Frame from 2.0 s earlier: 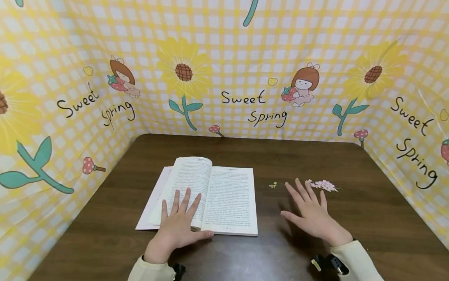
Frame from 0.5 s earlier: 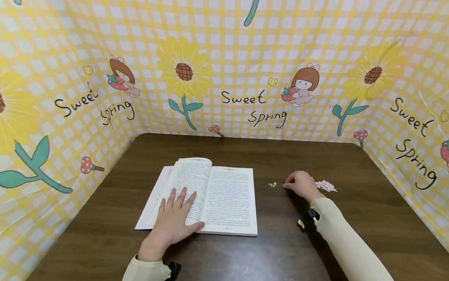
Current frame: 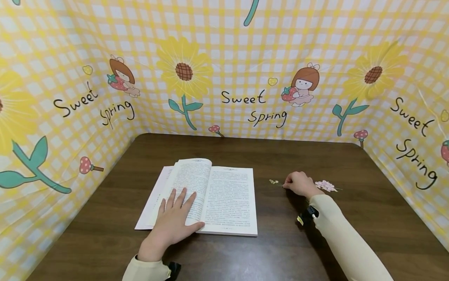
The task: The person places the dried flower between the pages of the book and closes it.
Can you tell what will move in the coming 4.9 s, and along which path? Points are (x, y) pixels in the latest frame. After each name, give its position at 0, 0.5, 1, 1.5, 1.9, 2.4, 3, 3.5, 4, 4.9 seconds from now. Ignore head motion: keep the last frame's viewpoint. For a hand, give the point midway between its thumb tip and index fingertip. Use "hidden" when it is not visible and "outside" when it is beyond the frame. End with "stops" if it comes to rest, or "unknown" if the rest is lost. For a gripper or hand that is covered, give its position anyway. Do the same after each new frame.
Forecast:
small yellow dried flower: (276, 183) (275, 185) (276, 187) (277, 184) (277, 186) (274, 181) (268, 172) (263, 168) (258, 167) (234, 178)
right hand: (276, 186) (276, 187) (277, 188) (277, 187) (277, 187) (275, 183) (268, 178) (264, 173) (256, 171) (231, 186)

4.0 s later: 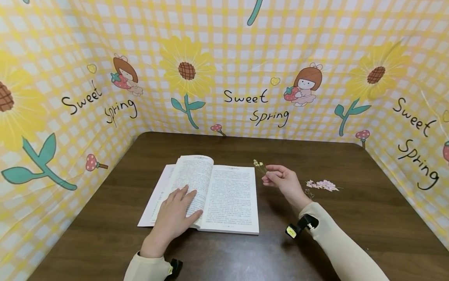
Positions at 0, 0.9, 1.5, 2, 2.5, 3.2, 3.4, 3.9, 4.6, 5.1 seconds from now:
small yellow dried flower: (260, 166) (236, 177) (232, 183) (231, 186) stops
left hand: (191, 200) (191, 200) (192, 200) (197, 205) (204, 213) (203, 217) (203, 220) (204, 223) (210, 223) (208, 224)
right hand: (258, 170) (233, 185) (228, 190) (227, 191) (227, 189) (238, 180) (248, 179) (265, 187) (302, 197) (309, 201)

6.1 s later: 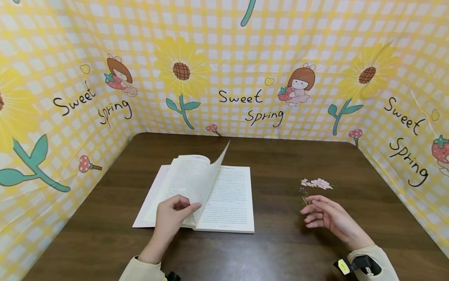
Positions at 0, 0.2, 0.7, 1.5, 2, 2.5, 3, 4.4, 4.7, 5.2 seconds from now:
left hand: (189, 205) (181, 202) (166, 204) (162, 207) stops
right hand: (301, 200) (301, 200) (303, 199) (311, 189) (318, 177) (317, 174) (303, 196) (300, 203) stops

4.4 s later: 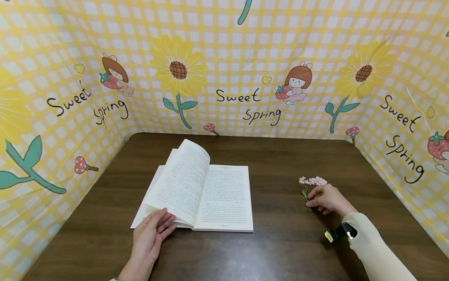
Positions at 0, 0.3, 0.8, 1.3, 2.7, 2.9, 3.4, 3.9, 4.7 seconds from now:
green dried sprig with dark buds: (304, 194) (304, 193) (301, 192) (299, 193) (287, 180) (281, 178) (263, 175) (244, 177) (228, 185)
right hand: (299, 202) (299, 202) (299, 203) (300, 203) (282, 189) (276, 188) (258, 185) (239, 187) (223, 192)

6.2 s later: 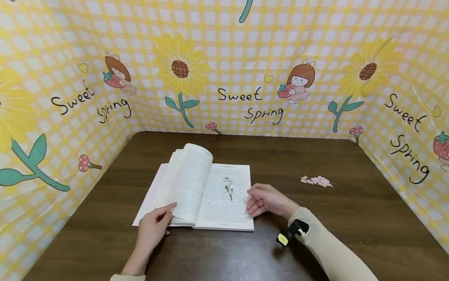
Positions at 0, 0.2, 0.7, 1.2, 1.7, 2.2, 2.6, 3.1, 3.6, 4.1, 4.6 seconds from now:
left hand: (168, 205) (173, 205) (189, 200) (206, 220) (204, 218) (202, 212) (190, 207) (181, 207) (177, 208) stops
right hand: (240, 194) (246, 194) (259, 200) (272, 202) (276, 205) (280, 205) (283, 202) (293, 193) (305, 181) (312, 176) (316, 173)

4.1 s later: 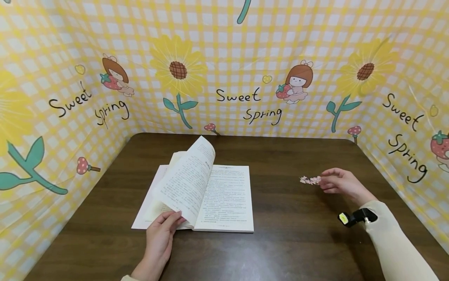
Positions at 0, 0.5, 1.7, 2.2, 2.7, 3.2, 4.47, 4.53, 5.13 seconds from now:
pink dried flower: (311, 180) (311, 180) (313, 181) (311, 184) (310, 184) (310, 185) (298, 180) (297, 181) (284, 176)
right hand: (311, 177) (315, 173) (315, 183) (314, 187) (314, 186) (313, 188) (301, 185) (299, 185) (287, 183)

